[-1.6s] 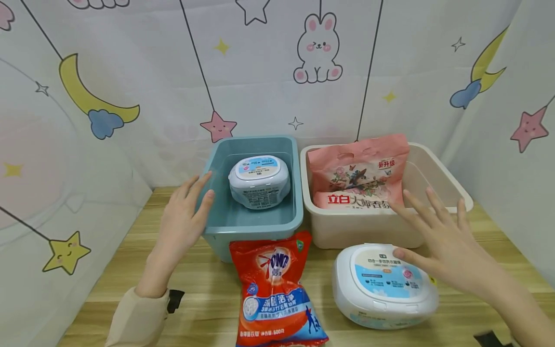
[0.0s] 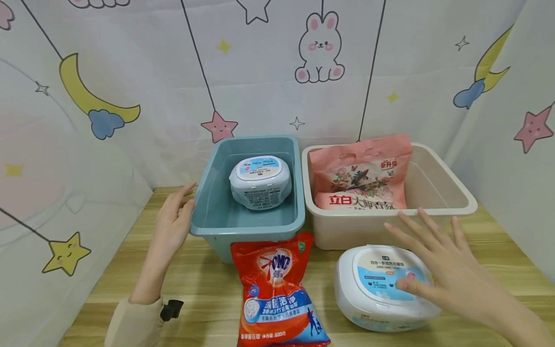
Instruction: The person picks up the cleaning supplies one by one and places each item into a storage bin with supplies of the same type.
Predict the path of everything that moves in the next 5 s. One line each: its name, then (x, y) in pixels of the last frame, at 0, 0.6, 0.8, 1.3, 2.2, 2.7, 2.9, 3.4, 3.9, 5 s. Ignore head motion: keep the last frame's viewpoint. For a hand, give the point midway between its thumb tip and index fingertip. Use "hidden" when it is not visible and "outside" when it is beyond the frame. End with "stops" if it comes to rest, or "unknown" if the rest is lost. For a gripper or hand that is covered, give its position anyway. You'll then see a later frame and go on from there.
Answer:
left hand: (191, 189) (189, 192) (188, 192) (190, 194) (191, 197) (191, 201) (190, 202) stops
right hand: (384, 254) (379, 264) (378, 268) (379, 278) (379, 289) (379, 291) (378, 291) (376, 288) stops

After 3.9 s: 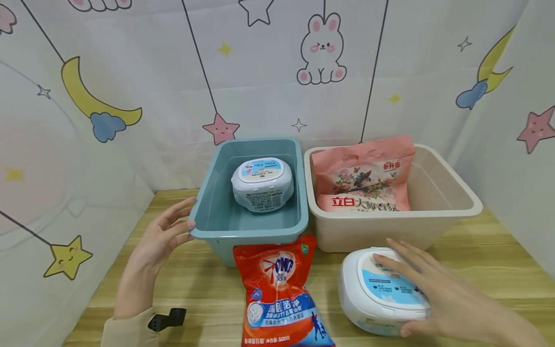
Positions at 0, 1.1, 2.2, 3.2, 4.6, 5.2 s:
large white laundry pod tub with blue label: (392, 290) (392, 290) (391, 291) (391, 291) (392, 278) (392, 270)
right hand: (380, 291) (379, 290) (379, 290) (379, 289) (381, 277) (383, 273)

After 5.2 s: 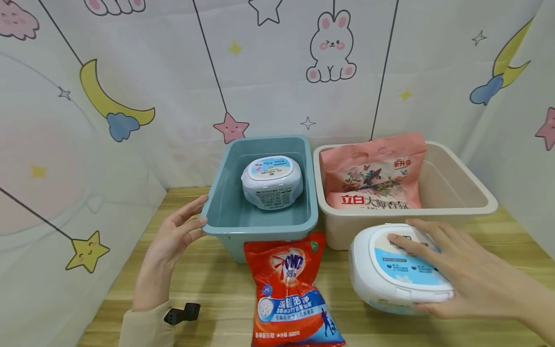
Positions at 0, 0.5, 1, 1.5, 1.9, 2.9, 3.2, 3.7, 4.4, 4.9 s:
large white laundry pod tub with blue label: (403, 268) (403, 262) (400, 258) (397, 252) (391, 245) (375, 229) (367, 222) (353, 208) (327, 186) (309, 176)
right hand: (394, 270) (394, 264) (392, 261) (390, 257) (386, 252) (371, 237) (363, 229) (352, 210) (324, 183) (305, 169)

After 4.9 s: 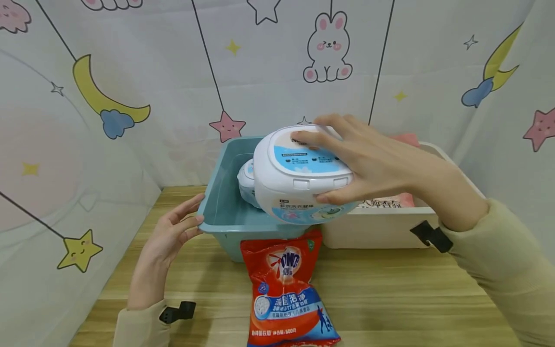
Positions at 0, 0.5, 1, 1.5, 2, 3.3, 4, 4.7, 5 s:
large white laundry pod tub with blue label: (307, 174) (292, 172) (286, 172) (279, 174) (270, 177) (262, 186) (263, 191) (264, 193) (265, 196)
right hand: (303, 168) (285, 164) (275, 162) (266, 165) (256, 166) (246, 176) (247, 182) (249, 187) (251, 190)

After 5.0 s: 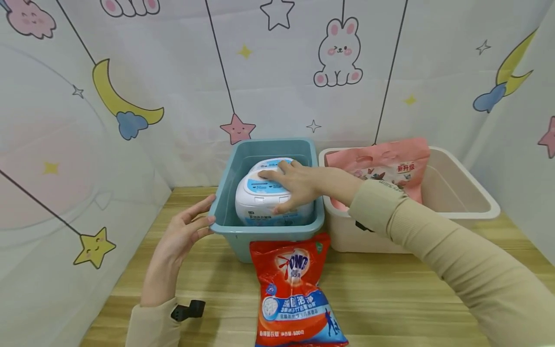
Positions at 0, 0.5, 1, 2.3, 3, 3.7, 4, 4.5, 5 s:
large white laundry pod tub with blue label: (275, 198) (276, 200) (276, 203) hidden (274, 211) stops

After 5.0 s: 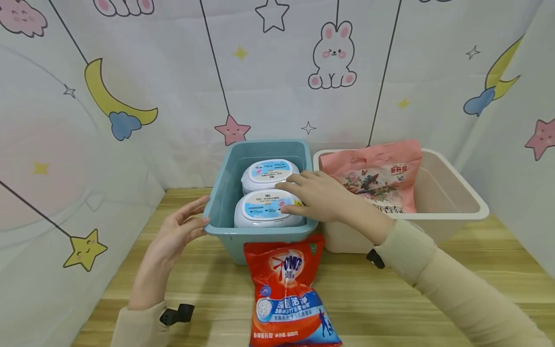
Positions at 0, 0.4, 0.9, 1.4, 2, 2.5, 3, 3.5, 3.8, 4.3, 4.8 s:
left hand: (207, 206) (205, 207) (200, 206) (197, 205) (205, 209) (218, 215) (232, 220) (245, 222) (253, 226) (263, 231) (276, 244)
right hand: (275, 198) (280, 200) (289, 201) (307, 203) (325, 206) (342, 208) (356, 209) (370, 210) (378, 212) (385, 207) (400, 204)

